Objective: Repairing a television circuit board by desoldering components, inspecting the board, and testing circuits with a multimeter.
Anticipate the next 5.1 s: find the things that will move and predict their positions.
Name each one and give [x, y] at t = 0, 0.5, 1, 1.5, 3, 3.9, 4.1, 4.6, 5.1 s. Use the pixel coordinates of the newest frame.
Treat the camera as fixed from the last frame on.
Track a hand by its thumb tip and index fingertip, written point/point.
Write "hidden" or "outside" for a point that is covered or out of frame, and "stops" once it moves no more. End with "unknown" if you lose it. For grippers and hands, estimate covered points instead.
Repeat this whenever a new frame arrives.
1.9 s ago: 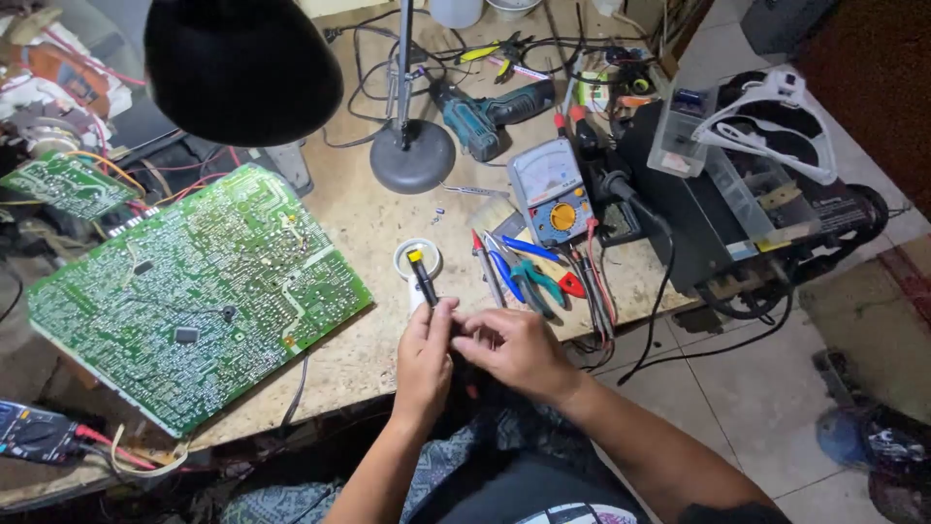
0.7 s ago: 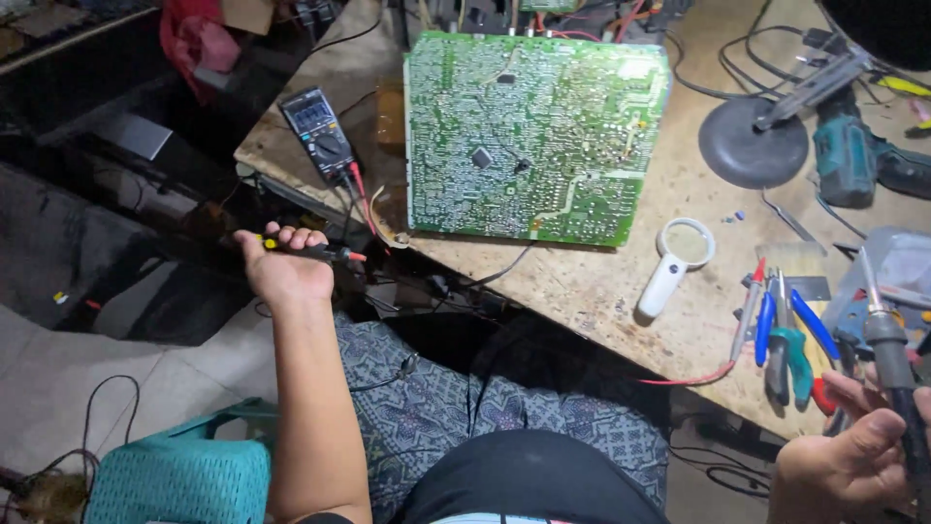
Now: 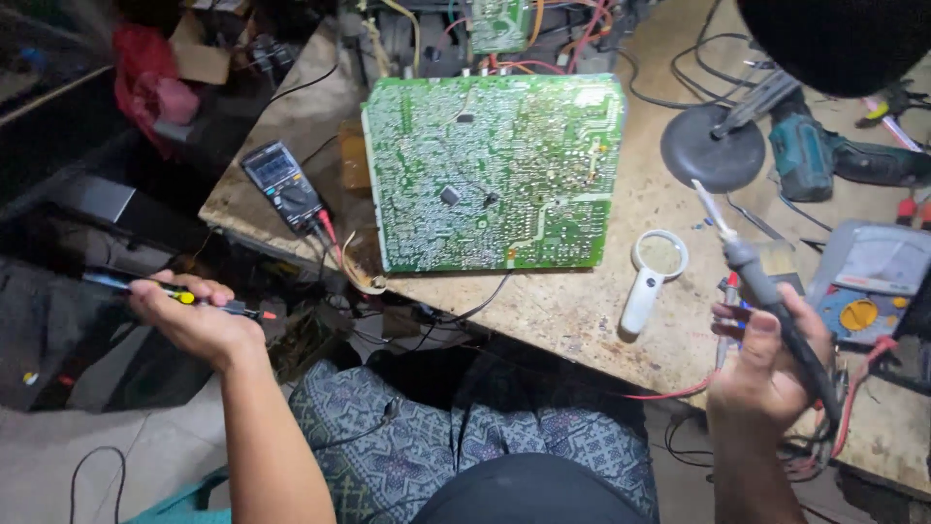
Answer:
black and yellow desoldering pump: [182, 297] [288, 264] [382, 175] [446, 138] [466, 134] [477, 156] [502, 216] [442, 170] [464, 137]
grey soldering iron: [756, 284] [680, 149] [690, 139] [648, 149] [634, 154] [652, 155] [645, 154] [636, 154] [633, 156]
left hand: [138, 289]/[163, 284] [268, 256]/[315, 275] [411, 164]/[387, 144] [454, 129]/[437, 106] [473, 125]/[459, 105] [493, 136]/[489, 135] [513, 190]/[520, 246] [467, 160]/[462, 154] [470, 128]/[450, 108]
right hand: [766, 317]/[786, 292] [706, 169]/[690, 167] [694, 190]/[692, 167] [657, 186]/[648, 172] [648, 187]/[636, 175] [665, 189]/[654, 177] [660, 192]/[650, 178] [648, 189]/[639, 177] [648, 187]/[636, 176]

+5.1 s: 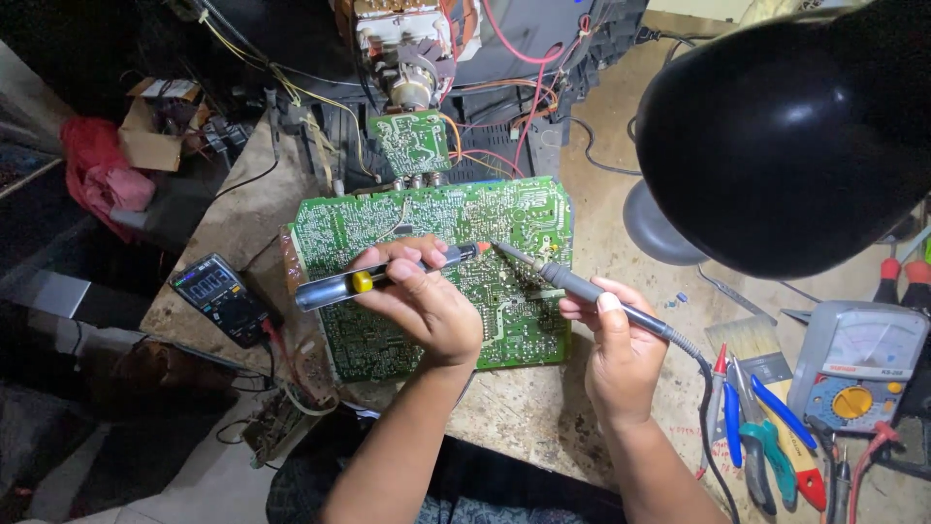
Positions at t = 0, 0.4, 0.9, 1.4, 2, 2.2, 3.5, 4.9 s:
black and yellow desoldering pump: [393, 272] [403, 265] [388, 312] [369, 305] [396, 264] [403, 265] [685, 432] [685, 432]
grey soldering iron: [579, 288] [580, 288] [582, 289] [578, 287] [579, 287] [579, 287] outside outside
large television circuit board: [433, 278] [433, 278] [433, 278] [433, 278] [433, 278] [433, 278] [433, 278] [447, 367]
left hand: [396, 266]/[371, 250] [406, 254]/[386, 244] [332, 331]/[425, 331] [368, 306]/[363, 275] [403, 254]/[378, 241] [407, 251]/[386, 243] [658, 434]/[642, 382] [293, 452]/[292, 415]
right hand: [606, 299]/[594, 282] [606, 298]/[595, 280] [610, 299]/[598, 282] [606, 299]/[594, 280] [610, 296]/[596, 278] [609, 295]/[597, 278] outside [581, 389]/[606, 332]

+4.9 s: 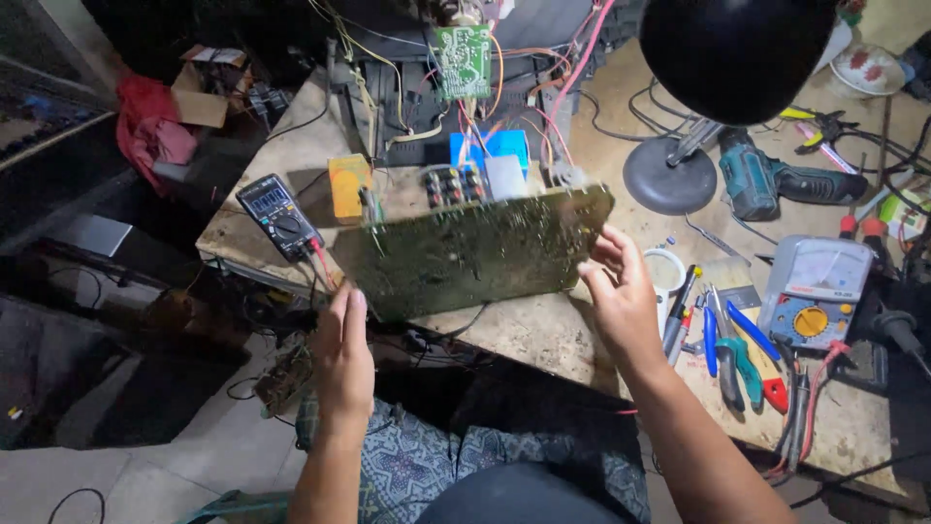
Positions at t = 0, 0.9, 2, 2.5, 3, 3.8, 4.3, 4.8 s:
large television circuit board: [473, 255] [470, 254] [464, 237] stops
green-handled needle-nose pliers: [730, 354] hidden [730, 349] [755, 330] [542, 227] [537, 214] [543, 197] [664, 333]
left hand: [356, 291]/[346, 281] [399, 343]/[361, 321] unknown
right hand: [582, 267]/[604, 226] [597, 217]/[576, 168] [745, 349]/[757, 348] [753, 352]/[780, 346] [569, 232]/[556, 225] [555, 222]/[540, 222] [563, 229]/[545, 230] [658, 343]/[669, 348]

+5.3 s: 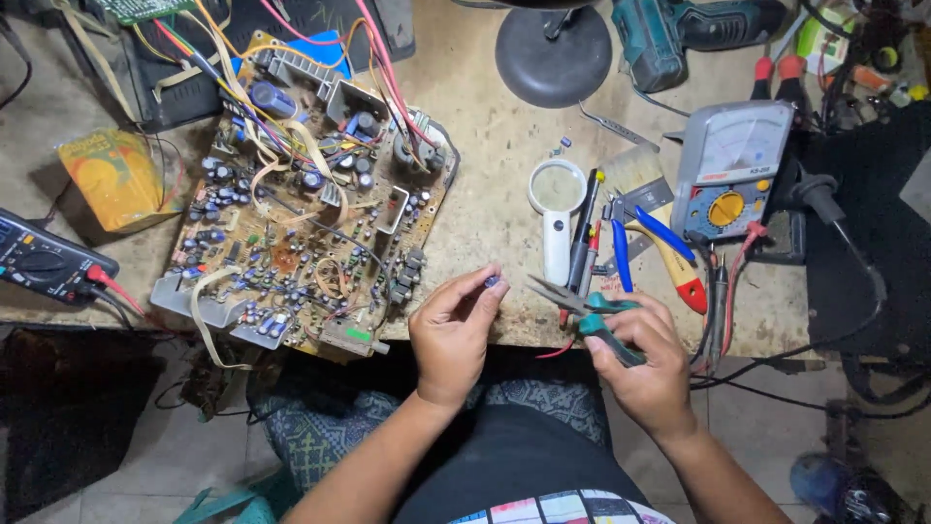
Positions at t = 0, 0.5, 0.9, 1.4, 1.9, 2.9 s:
green-handled needle-nose pliers: [594, 314] [633, 285] [644, 271] [651, 263] [642, 263] [643, 263]
small blue capacitor: [492, 281] [499, 277] [499, 274] [496, 277] [489, 271] [487, 260]
left hand: [506, 287]/[492, 269] [515, 282]/[499, 270] [514, 280]/[495, 265] [507, 282]/[481, 278] [503, 280]/[487, 266] [500, 267]/[481, 261]
right hand: [587, 334]/[611, 348] [621, 305]/[640, 327] [622, 290]/[646, 311] [627, 290]/[648, 301] [626, 296]/[646, 297] [633, 294]/[649, 299]

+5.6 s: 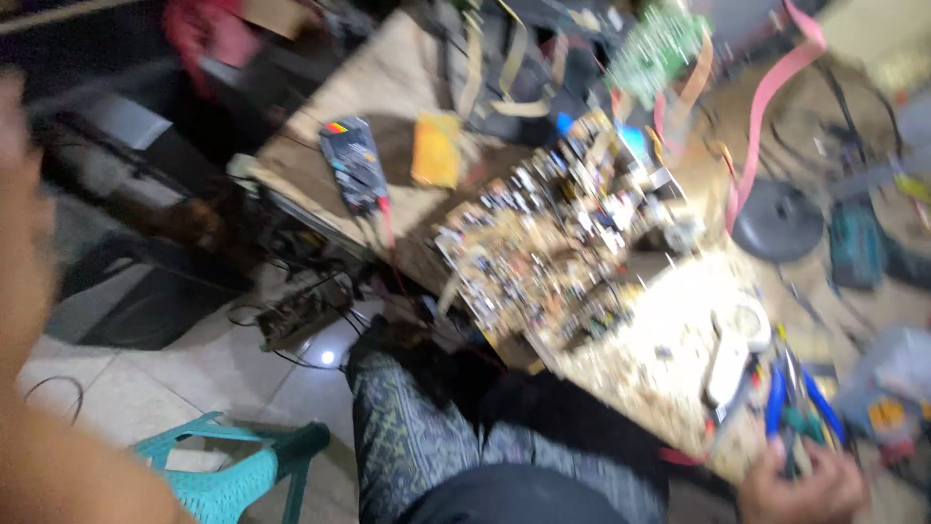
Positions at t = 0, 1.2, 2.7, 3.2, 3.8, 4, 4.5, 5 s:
green-handled needle-nose pliers: [799, 415] [803, 436] stops
small blue capacitor: hidden [679, 368] [697, 386] [682, 375] [669, 365] stops
grey test probe with black tip: hidden [735, 440] [735, 444] [905, 518] outside outside outside [844, 515]
small clear plastic parts box: hidden outside outside outside outside outside outside [718, 353]
small dark capacitor: hidden hidden hidden hidden hidden hidden outside [717, 384]
left hand: [67, 173]/[79, 173] [680, 374]/[686, 368] [699, 395]/[703, 390] [682, 384]/[689, 377] outside outside outside [696, 410]/[703, 398]
right hand: [783, 443]/[809, 452] [733, 447]/[731, 425] [740, 458]/[735, 434] [889, 515]/[905, 488] outside outside outside [828, 512]/[848, 484]

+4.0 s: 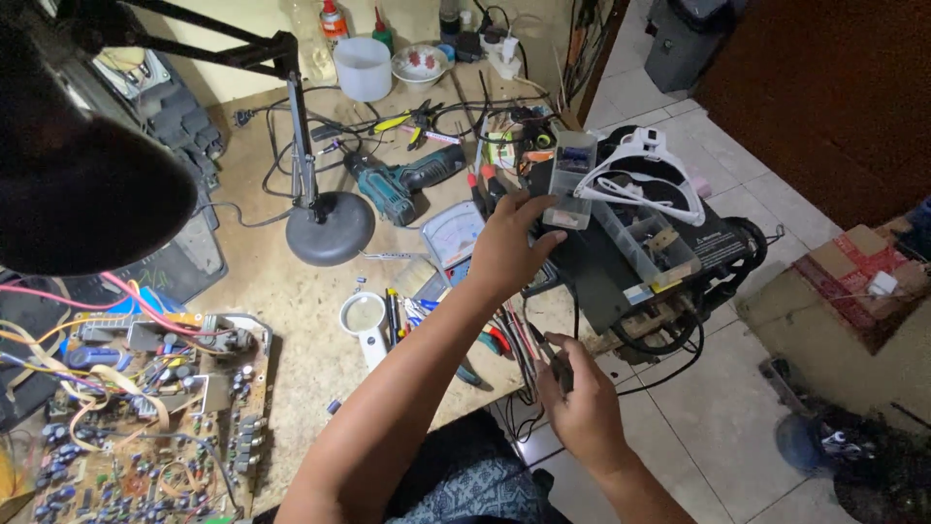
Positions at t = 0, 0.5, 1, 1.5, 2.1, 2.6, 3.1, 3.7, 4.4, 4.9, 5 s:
grey test probe with black tip: [550, 357] [539, 356] [482, 382] [373, 378] [344, 440] [361, 445] [362, 449] [366, 439] [401, 337] [400, 349] [401, 353]
small clear plastic parts box: [570, 182] [495, 209] [327, 375] [333, 389] [337, 389] [347, 391] [350, 390] [342, 388] [308, 326] stops
small dark capacitor: hidden [497, 217] [337, 401] [342, 428] hidden hidden hidden hidden [372, 358] [360, 374] [359, 374]
left hand: [559, 234]/[557, 202] [485, 264]/[486, 254] [342, 434]/[334, 423] [339, 449]/[336, 441] [331, 473]/[341, 453] [349, 466]/[350, 452] [360, 462]/[355, 449] [351, 457]/[351, 446] [336, 373]/[324, 361] [348, 378]/[345, 372] [346, 378]/[344, 374]
right hand: [539, 367]/[547, 338] [533, 368]/[539, 342] [474, 391]/[470, 358] [363, 395]/[359, 389] [363, 438]/[367, 435] [376, 444]/[375, 441] [380, 448]/[385, 442] [382, 442]/[374, 437] [378, 355]/[372, 351] [371, 373]/[369, 367] [371, 372]/[369, 368]

